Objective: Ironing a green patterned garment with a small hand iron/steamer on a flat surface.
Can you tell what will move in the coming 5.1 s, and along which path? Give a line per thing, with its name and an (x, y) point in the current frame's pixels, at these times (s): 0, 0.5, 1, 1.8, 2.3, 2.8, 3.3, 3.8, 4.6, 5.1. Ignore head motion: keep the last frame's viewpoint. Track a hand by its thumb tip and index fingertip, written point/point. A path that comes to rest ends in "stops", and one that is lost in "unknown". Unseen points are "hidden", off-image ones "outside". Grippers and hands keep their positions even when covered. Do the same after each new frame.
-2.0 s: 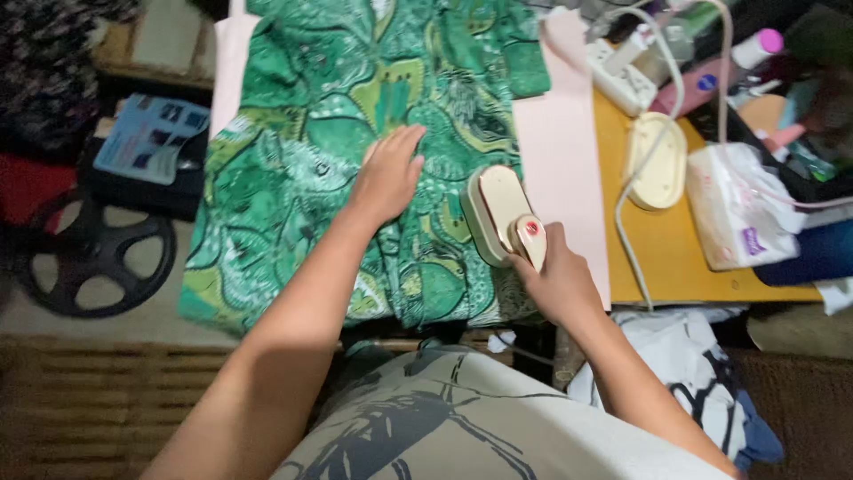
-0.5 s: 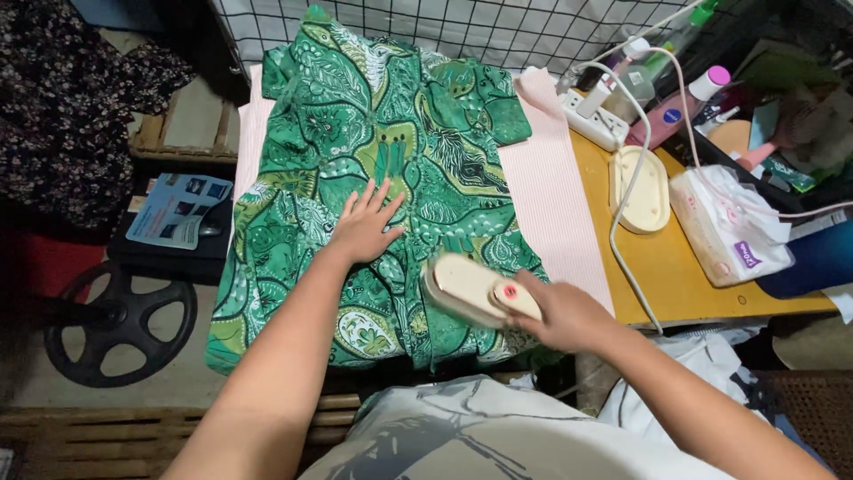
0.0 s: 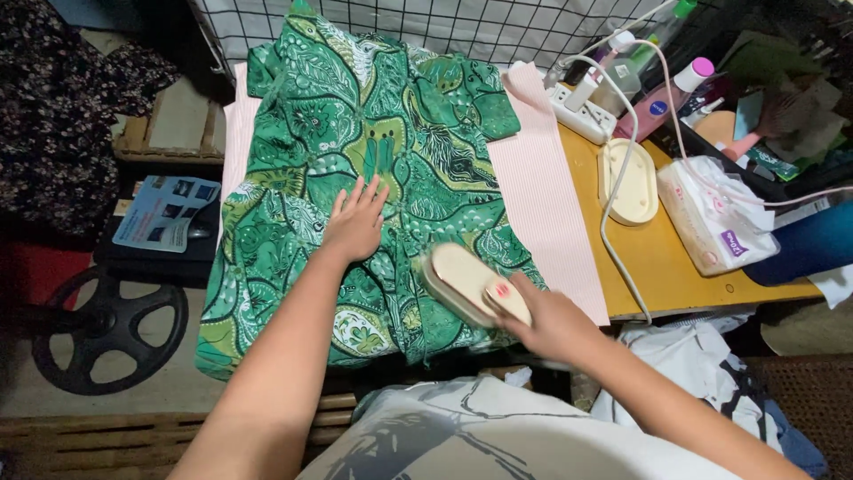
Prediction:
green patterned dress: (373, 200) (373, 200) (373, 200) (373, 200) (383, 219) (392, 210) (377, 192) (362, 177) (364, 189) (376, 187)
cream handheld iron: (471, 285) (492, 225) (580, 265) (646, 171) (638, 180) stops
left hand: (381, 220)/(385, 187) (414, 236)/(387, 185) (424, 224)/(388, 183) (434, 225)/(409, 191) (294, 219)/(252, 190) (246, 173)/(234, 167) (226, 86)/(249, 79) (389, 213)/(380, 184) (400, 269)/(399, 252) (414, 273)/(409, 249)
right hand: (500, 322)/(512, 291) (506, 262)/(531, 241) (593, 302)/(617, 281) (647, 184)/(678, 180) (510, 214)/(518, 206) (489, 175)/(486, 187) (467, 78)/(480, 87) (511, 207)/(531, 201) (578, 255)/(580, 245) (633, 214)/(664, 190)

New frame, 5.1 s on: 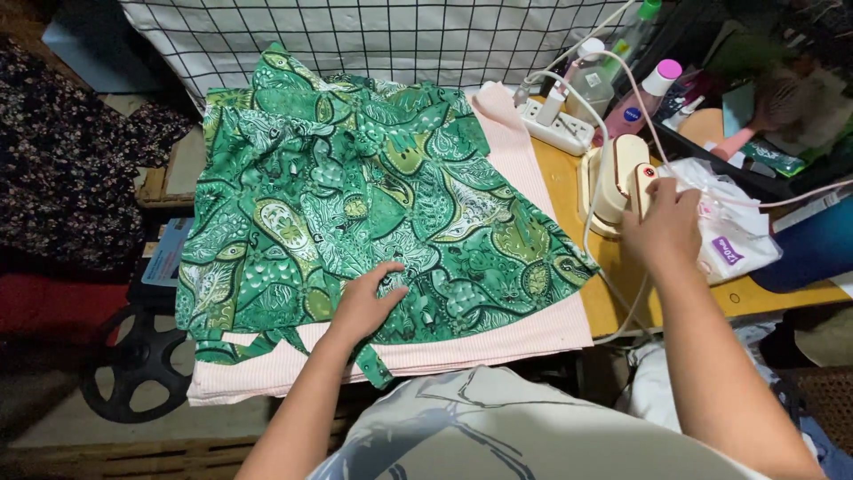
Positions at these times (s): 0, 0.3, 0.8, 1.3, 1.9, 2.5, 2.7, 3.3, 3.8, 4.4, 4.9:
cream handheld iron: (626, 181) (628, 176) (552, 217) (436, 189) (423, 227) (462, 299) (508, 265) (490, 189) (515, 261) (561, 266) (420, 202)
left hand: (404, 290)/(400, 267) (406, 303)/(410, 289) (393, 283)/(387, 260) (395, 289)/(389, 265) (370, 290)/(364, 273) (386, 232)/(393, 225) (427, 253)/(418, 225) (411, 311)/(391, 294) (449, 263)/(455, 240) (412, 298)/(381, 293) (382, 302)/(369, 299)
right hand: (626, 216)/(656, 189) (629, 194)/(665, 183) (573, 260)/(600, 219) (456, 215)/(463, 179) (451, 259)/(447, 223) (492, 332)/(488, 292) (523, 304)/(539, 262) (502, 222)/(521, 190) (538, 293)/(549, 256) (573, 304)/(590, 265) (440, 229)/(445, 190)

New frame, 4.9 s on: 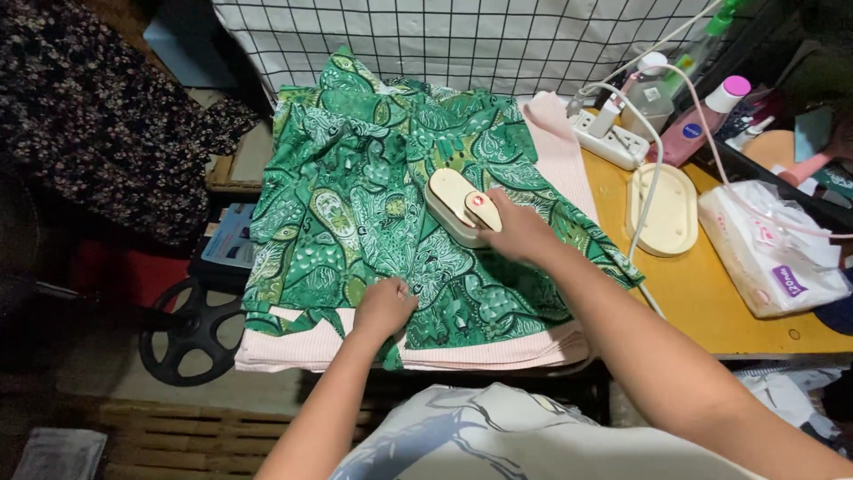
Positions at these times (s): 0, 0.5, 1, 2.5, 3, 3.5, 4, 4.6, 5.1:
green patterned dress: (407, 213) (407, 213) (407, 213) (407, 213) (407, 213) (407, 213) (412, 214) (428, 210) (425, 204)
cream handheld iron: (461, 207) (461, 265) (450, 215) (599, 305) (691, 200) (677, 206) stops
left hand: (414, 300)/(402, 296) (416, 305)/(405, 306) (415, 309)/(401, 314) (488, 303)/(467, 236) (482, 301)/(461, 238) (454, 298)/(450, 267) (399, 294)/(389, 265) (343, 253)/(339, 239) (346, 190)/(335, 181)
right hand: (479, 235)/(488, 198) (495, 291)/(482, 251) (472, 237)/(473, 205) (616, 348)/(633, 314) (692, 220)/(712, 212) (604, 207)/(609, 190) (580, 192)/(574, 205) (503, 225)/(506, 210) (468, 189)/(479, 172)

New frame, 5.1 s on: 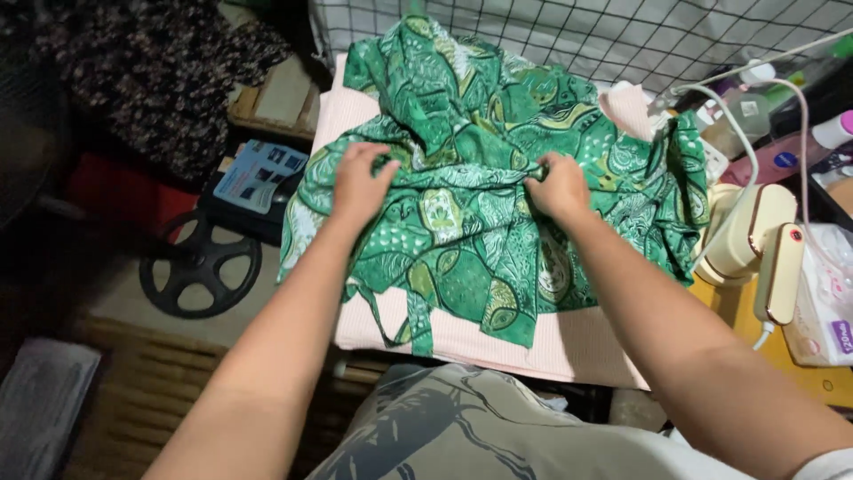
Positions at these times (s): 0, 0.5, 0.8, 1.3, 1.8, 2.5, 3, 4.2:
green patterned dress: (480, 193) (471, 185) (468, 192) (454, 176) (461, 187) (472, 187) (457, 225) (475, 191)
left hand: (396, 165)/(385, 151) (404, 44)/(398, 49) (360, 37)/(358, 45) (370, 94)/(356, 99) (340, 181)/(309, 161) (316, 210)/(308, 205) (284, 265)/(285, 267) (390, 135)/(387, 140)
right hand: (525, 182)/(540, 164) (563, 129)/(573, 124) (576, 208)/(586, 208) (606, 239)/(625, 231) (557, 262)/(572, 257) (565, 260)/(580, 256) (616, 272)/(615, 272) (542, 140)/(556, 108)

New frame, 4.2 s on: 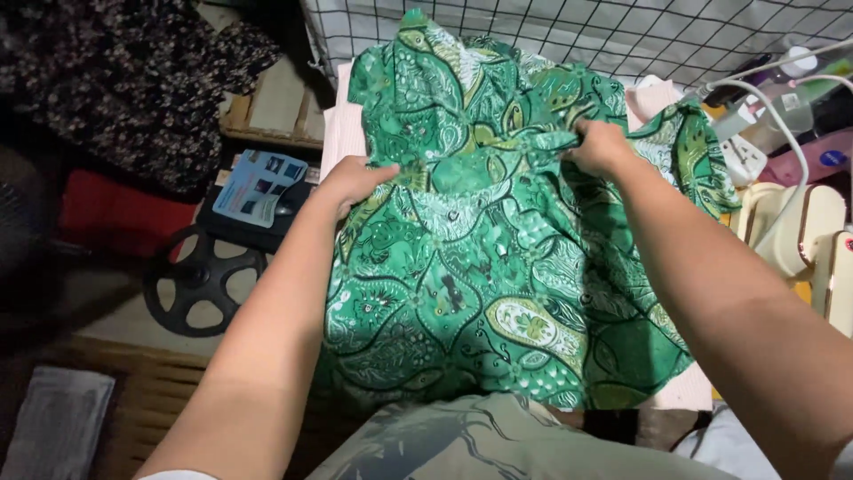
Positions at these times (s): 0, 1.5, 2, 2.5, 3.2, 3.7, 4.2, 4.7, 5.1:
green patterned dress: (493, 227) (494, 220) (497, 231) (509, 234) (519, 234) (509, 242) stops
cream handheld iron: (806, 247) (806, 247) (806, 247) (806, 247) (806, 247) (806, 247) (789, 248) (824, 285) (607, 288)
left hand: (396, 168)/(393, 170) (513, 340)/(525, 269) (503, 412)/(530, 359) (480, 366)/(467, 363) (383, 299)/(365, 296) (332, 284)/(319, 282) (494, 309)/(504, 289) (525, 331)/(524, 276) (518, 338)/(500, 268)
right hand: (561, 160)/(576, 124) (629, 291)/(662, 268) (687, 271)/(712, 274) (684, 266)/(700, 268) (676, 266)/(699, 261) (689, 287)/(734, 250) (782, 272)/(852, 279) (818, 336)/outside (621, 333)/(644, 288)

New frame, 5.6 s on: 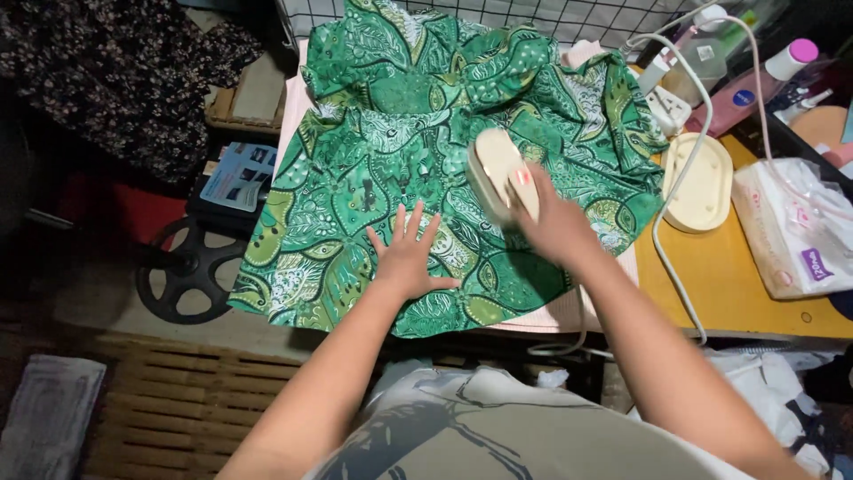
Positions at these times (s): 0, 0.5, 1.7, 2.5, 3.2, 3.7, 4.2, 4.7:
green patterned dress: (433, 167) (433, 167) (433, 167) (439, 186) (438, 162) (438, 174) (439, 176) (423, 167)
cream handheld iron: (503, 177) (535, 196) (499, 147) (443, 158) (413, 162) (379, 127) (375, 139) (336, 227)
left hand: (458, 290)/(435, 214) (452, 187)/(456, 158) (391, 207)/(381, 174) (302, 185)/(295, 184) (288, 150)/(272, 160) (287, 211)/(285, 209) (241, 231)/(233, 233) (204, 282)/(214, 286)
right hand: (515, 213)/(531, 162) (541, 237)/(568, 188) (519, 182)/(525, 131) (470, 190)/(470, 137) (446, 190)/(437, 141) (408, 155)/(402, 107) (399, 171)/(395, 123) (381, 251)/(356, 205)

